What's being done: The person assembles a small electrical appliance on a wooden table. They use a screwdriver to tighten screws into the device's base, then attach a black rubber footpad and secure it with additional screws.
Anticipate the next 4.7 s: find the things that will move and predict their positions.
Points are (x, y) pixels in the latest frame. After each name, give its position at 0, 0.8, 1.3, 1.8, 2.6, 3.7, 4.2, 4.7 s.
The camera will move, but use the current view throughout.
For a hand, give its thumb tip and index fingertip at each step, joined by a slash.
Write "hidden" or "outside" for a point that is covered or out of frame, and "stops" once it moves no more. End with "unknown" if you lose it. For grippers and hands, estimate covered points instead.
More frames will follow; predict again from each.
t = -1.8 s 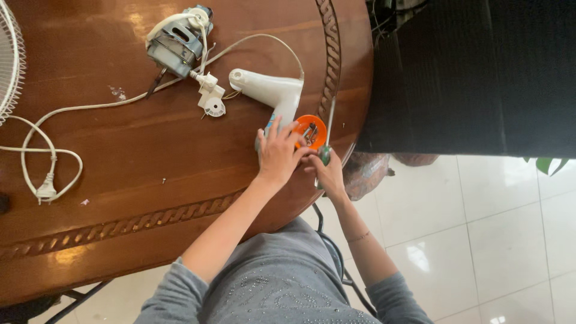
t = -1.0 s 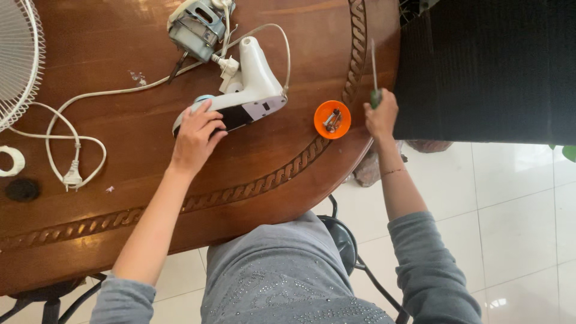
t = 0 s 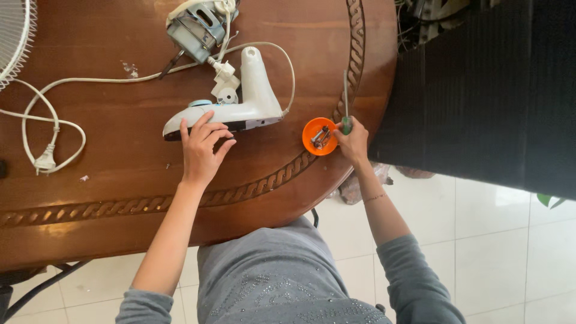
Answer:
white fan base with black underside: (238, 110) (236, 116) (240, 138) (245, 142) (236, 144) (247, 135) (248, 135) (246, 131)
green-handled screwdriver: (347, 114) (302, 123) (278, 81) (283, 107) (276, 120) (254, 190) (247, 180) (229, 169)
small orange bowl of screws: (320, 137) (306, 71) stops
small black rubber footpad with screw: hidden hidden (240, 168) (231, 158) (215, 142) hidden (230, 135) (228, 132)
left hand: (233, 141)/(228, 138) (232, 152)/(228, 148) (239, 173)/(236, 166) (229, 170)/(224, 165) (216, 144)/(212, 140) (227, 147)/(235, 134) (230, 140)/(237, 131) (230, 144)/(228, 108)
right hand: (335, 130)/(341, 126) (289, 137)/(290, 129) (254, 98)/(267, 94) (258, 122)/(266, 107) (253, 133)/(262, 111) (252, 205)/(262, 194) (247, 193)/(255, 188) (228, 181)/(245, 182)

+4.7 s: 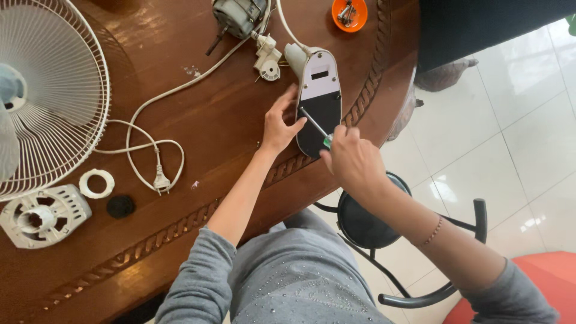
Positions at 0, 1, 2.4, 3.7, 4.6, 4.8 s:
white fan base with black underside: (319, 101) (314, 96) (313, 99) (309, 101) (304, 102) (304, 102)
green-handled screwdriver: (325, 136) (315, 122) (320, 150) (322, 152) (313, 148) (312, 141)
small black rubber footpad with screw: (301, 108) (297, 104) (292, 110) (288, 112) (282, 112) (282, 113)
left hand: (306, 120)/(296, 85) (301, 120)/(290, 81) (297, 124)/(286, 108) (294, 125)/(282, 113) stops
right hand: (328, 148)/(343, 142) (332, 138)/(336, 134) (325, 164)/(335, 156) (328, 166)/(338, 159) (317, 162)/(330, 158) (317, 158)/(331, 154)

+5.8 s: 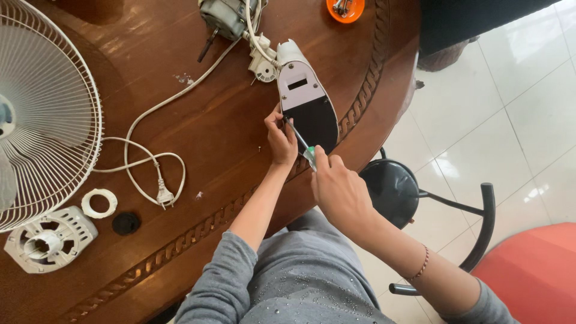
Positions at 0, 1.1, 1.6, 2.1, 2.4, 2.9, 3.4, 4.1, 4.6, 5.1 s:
green-handled screwdriver: (307, 150) (333, 81) (333, 80) (336, 79) (339, 77) (335, 77) (332, 79) (342, 77) (380, 107) (336, 132)
small black rubber footpad with screw: (286, 118) (280, 121) (282, 118) (286, 116) (290, 114) (287, 113) (286, 113) (297, 110) stops
left hand: (290, 118)/(282, 116) (279, 126)/(273, 118) (283, 121)/(276, 115) (287, 120)/(281, 112) (290, 118)/(283, 110) (288, 116)/(282, 109) (287, 114)/(280, 110) (301, 112)/(293, 109) (301, 109)/(296, 101) (297, 110)/(292, 100)
right hand: (315, 173)/(321, 150) (323, 117)/(336, 99) (325, 117)/(337, 98) (327, 114)/(339, 99) (327, 112)/(341, 98) (324, 113)/(338, 97) (323, 114)/(336, 97) (331, 111)/(344, 99) (395, 127)/(399, 111) (350, 149)/(350, 128)

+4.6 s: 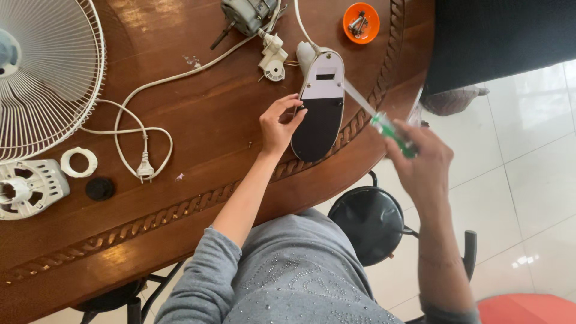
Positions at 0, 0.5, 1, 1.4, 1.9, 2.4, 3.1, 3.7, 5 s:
white fan base with black underside: (320, 102) (316, 103) (315, 101) (316, 101) (317, 102) (318, 94) (314, 92) stops
green-handled screwdriver: (378, 120) (331, 134) (329, 133) (328, 133) (323, 131) (318, 125) (316, 122) (313, 118) (311, 116)
small black rubber footpad with screw: (302, 105) (299, 106) (299, 105) (299, 105) (301, 104) (304, 97) (298, 95) stops
left hand: (304, 110)/(300, 101) (300, 110)/(297, 100) (300, 110)/(297, 99) (301, 109)/(298, 99) (301, 114)/(299, 99) (302, 113)/(301, 85) (297, 106)/(296, 81) stops
right hand: (389, 141)/(395, 126) (341, 153)/(345, 133) (338, 153)/(343, 133) (338, 152)/(345, 133) (323, 152)/(346, 138) (322, 148)/(337, 141) (316, 150)/(336, 135) (314, 134)/(330, 132) (317, 140)/(330, 118)

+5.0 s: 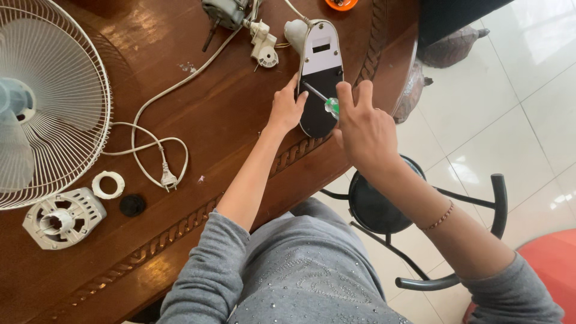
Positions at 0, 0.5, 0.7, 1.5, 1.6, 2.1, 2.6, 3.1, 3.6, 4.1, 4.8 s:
green-handled screwdriver: (328, 103) (325, 102) (328, 102) (321, 108) (320, 107) (308, 110) (321, 113) (319, 112) (316, 109) (323, 107) (321, 116)
left hand: (305, 93)/(299, 69) (305, 93)/(298, 71) (305, 94)/(298, 72) (306, 96)/(299, 74) (310, 98)/(298, 74) (315, 104)/(297, 73) stops
right hand: (338, 126)/(348, 101) (331, 124)/(347, 102) (332, 112)/(352, 114) (326, 131)/(340, 112) (338, 126)/(338, 115) (325, 133)/(327, 125) (325, 136)/(342, 111) (326, 118)/(338, 134) (329, 125)/(335, 127) (332, 119)/(344, 103) (324, 137)/(340, 125)

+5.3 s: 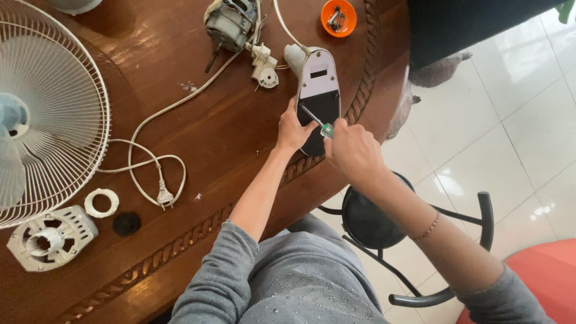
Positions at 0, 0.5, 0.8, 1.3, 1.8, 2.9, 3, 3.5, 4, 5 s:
white fan base with black underside: (318, 97) (317, 99) (318, 97) (317, 98) (317, 99) (301, 103) (302, 101) (306, 98) (306, 98) (307, 77)
green-handled screwdriver: (324, 127) (320, 127) (321, 127) (328, 122) (324, 125) (371, 59) (364, 57) (351, 15) (347, 15) (362, 103)
small black rubber footpad with screw: (302, 106) (300, 107) (302, 105) (302, 105) (303, 106) (286, 112) (286, 111) (293, 109) (292, 107) (287, 69)
left hand: (319, 121)/(303, 94) (318, 122)/(303, 95) (318, 121)/(303, 94) (318, 122)/(302, 95) (319, 122)/(301, 95) (310, 121)/(288, 97) (311, 121)/(288, 99) (314, 119)/(290, 102) (312, 126)/(292, 119) (319, 128)/(292, 107)
right hand: (329, 141)/(342, 132) (328, 139)/(338, 138) (332, 151)/(336, 128) (333, 133)/(347, 118) (328, 137)/(340, 131) (360, 78)/(363, 75) (355, 78)/(358, 72) (337, 35)/(349, 28) (340, 31)/(342, 29) (345, 120)/(356, 119)

